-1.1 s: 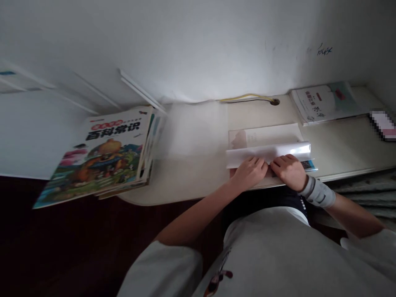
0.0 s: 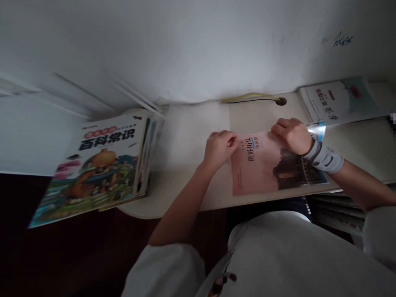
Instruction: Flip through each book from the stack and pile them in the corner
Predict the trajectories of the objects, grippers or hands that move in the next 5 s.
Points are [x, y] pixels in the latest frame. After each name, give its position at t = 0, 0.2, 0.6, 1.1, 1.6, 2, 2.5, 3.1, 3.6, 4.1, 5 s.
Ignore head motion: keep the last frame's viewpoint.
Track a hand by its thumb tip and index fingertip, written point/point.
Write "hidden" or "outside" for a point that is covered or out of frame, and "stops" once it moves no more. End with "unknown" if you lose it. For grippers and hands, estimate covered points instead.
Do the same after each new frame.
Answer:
pink history book: [277, 161] [276, 160] [276, 159] [276, 161] [277, 161] [278, 163] [276, 163] [319, 130] [337, 106] [335, 104] [331, 107]
left hand: [233, 140]/[237, 140] [226, 142]/[230, 141] [229, 134]/[230, 130] [237, 137]/[235, 140] [263, 136]/[263, 137] [267, 136]/[263, 133] [270, 134]/[264, 137] [298, 100]/[292, 105] [330, 78]/[330, 79] [328, 92]/[324, 94] [321, 105]/[321, 98]
right hand: [275, 132]/[274, 133] [275, 131]/[274, 133] [275, 128]/[274, 132] [304, 126]/[305, 129] [307, 127]/[304, 129] [288, 147]/[284, 138] [274, 173]/[269, 156] [355, 124]/[348, 121] [371, 94]/[365, 88] unknown

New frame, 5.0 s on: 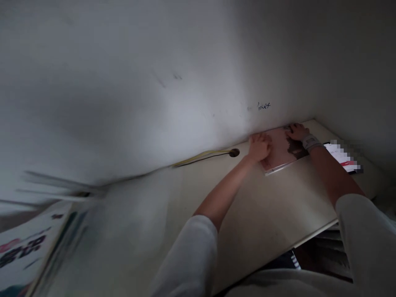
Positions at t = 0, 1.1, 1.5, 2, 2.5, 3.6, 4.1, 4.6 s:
encyclopedia book with pumpkin house cover: [22, 260] [22, 260] [22, 260] [22, 260] [22, 260] [22, 260] hidden outside
translucent plastic book cover: [127, 223] [130, 231] [124, 254] outside [174, 256] [172, 268] stops
left hand: [272, 148]/[272, 140] [175, 239]/[157, 222] [161, 264]/[166, 257] outside outside [96, 252]/[65, 241] outside outside/[67, 287]
right hand: [286, 131]/[289, 125] [236, 220]/[230, 204] [196, 242]/[194, 222] outside/[174, 279] [270, 266]/[262, 237] [229, 225]/[230, 196] [231, 236]/[229, 210] [198, 258]/[210, 214]

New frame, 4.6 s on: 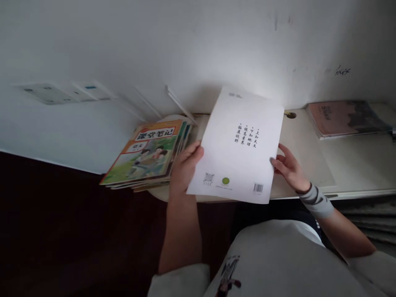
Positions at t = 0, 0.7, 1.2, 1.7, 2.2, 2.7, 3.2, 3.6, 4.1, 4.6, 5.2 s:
encyclopedia book with pumpkin house cover: [239, 144] [242, 160] [239, 158] [238, 159] [237, 159] [237, 160] [255, 155] [251, 155] [253, 154] [252, 155] [256, 154]
translucent plastic book cover: [297, 148] [297, 148] [297, 148] [297, 148] [297, 148] [297, 148] [297, 148] [297, 148] [297, 148] [262, 151] [262, 151]
left hand: [205, 148]/[206, 144] [217, 166]/[219, 161] [215, 165]/[218, 160] [210, 168]/[211, 160] [206, 169]/[208, 164] [236, 135]/[234, 130] [297, 182]/[303, 160] [277, 178]/[287, 175] [291, 179]/[296, 175] [290, 179]/[296, 175] [299, 183]/[306, 177]
right hand: [272, 161]/[275, 144] [266, 166]/[264, 155] [255, 193]/[257, 167] [247, 191]/[247, 184] [248, 189]/[245, 185] [255, 179]/[258, 153] [304, 166]/[301, 156] [301, 176]/[311, 162] [310, 172]/[308, 162] [315, 169]/[313, 173] [318, 168]/[316, 163]

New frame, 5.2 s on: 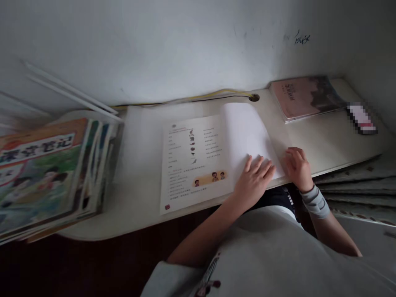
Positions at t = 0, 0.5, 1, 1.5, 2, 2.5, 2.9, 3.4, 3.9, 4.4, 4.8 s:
left hand: [267, 178]/[274, 169] [272, 186]/[277, 177] [247, 139]/[242, 130] [242, 144]/[243, 139] [232, 126]/[229, 117] [238, 160]/[233, 139] [239, 154]/[231, 138] [271, 179]/[275, 170] [272, 178]/[275, 171] [273, 177]/[276, 170] [261, 166]/[262, 154]
right hand: [286, 158]/[283, 153] [264, 150]/[263, 135] [262, 148]/[262, 133] [263, 144]/[263, 132] [249, 158]/[247, 135] [266, 157]/[264, 138] [284, 147]/[284, 133] [288, 144]/[284, 138] [289, 144]/[286, 140] [290, 146]/[287, 143] [292, 144]/[289, 136]

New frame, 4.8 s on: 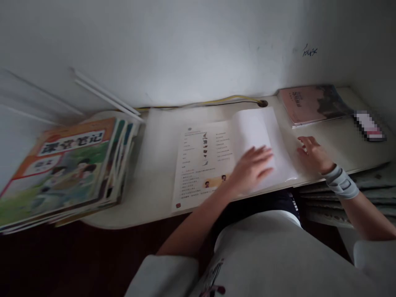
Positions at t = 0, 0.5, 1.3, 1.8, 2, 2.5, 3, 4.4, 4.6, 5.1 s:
encyclopedia book with pumpkin house cover: [226, 160] [234, 157] [231, 159] [233, 162] [237, 159] [226, 164] [224, 165] [230, 161] stops
translucent plastic book cover: [223, 153] [226, 152] [225, 153] [222, 155] [224, 153] [215, 156] [215, 157] [216, 154] stops
left hand: [268, 166]/[269, 155] [257, 149]/[245, 134] [199, 153]/[190, 141] [194, 154]/[180, 140] [197, 154]/[183, 141] [188, 162]/[177, 151] [260, 191]/[259, 168] [190, 170]/[180, 160] [182, 171]/[174, 160] [183, 170]/[174, 161]
right hand: [298, 147]/[295, 140] [290, 135]/[287, 130] [229, 167]/[230, 144] [243, 151]/[238, 141] [248, 150]/[243, 140] [237, 159]/[233, 148] [289, 140]/[287, 133] [254, 195]/[248, 173] [247, 185]/[245, 164] [242, 157]/[237, 155]

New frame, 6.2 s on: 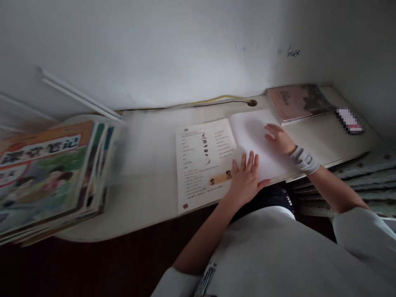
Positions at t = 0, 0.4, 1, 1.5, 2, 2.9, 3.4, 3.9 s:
encyclopedia book with pumpkin house cover: [229, 161] [228, 162] [212, 163] [201, 163] [205, 165] [203, 165] [255, 141] [263, 151]
translucent plastic book cover: [209, 155] [208, 156] [189, 157] [186, 159] [188, 159] [186, 159] [201, 161] [214, 157]
left hand: [268, 178]/[256, 156] [263, 181]/[259, 162] [163, 172]/[157, 161] [146, 170]/[142, 154] [190, 173]/[174, 163] [171, 158]/[169, 159] [255, 111]/[253, 122] [251, 158]/[240, 142]
right hand: [264, 136]/[261, 129] [286, 123]/[283, 124] [223, 148]/[225, 137] [185, 181]/[183, 156] [176, 148]/[176, 131] [171, 139]/[179, 126] [251, 98]/[254, 116] [278, 139]/[276, 133]

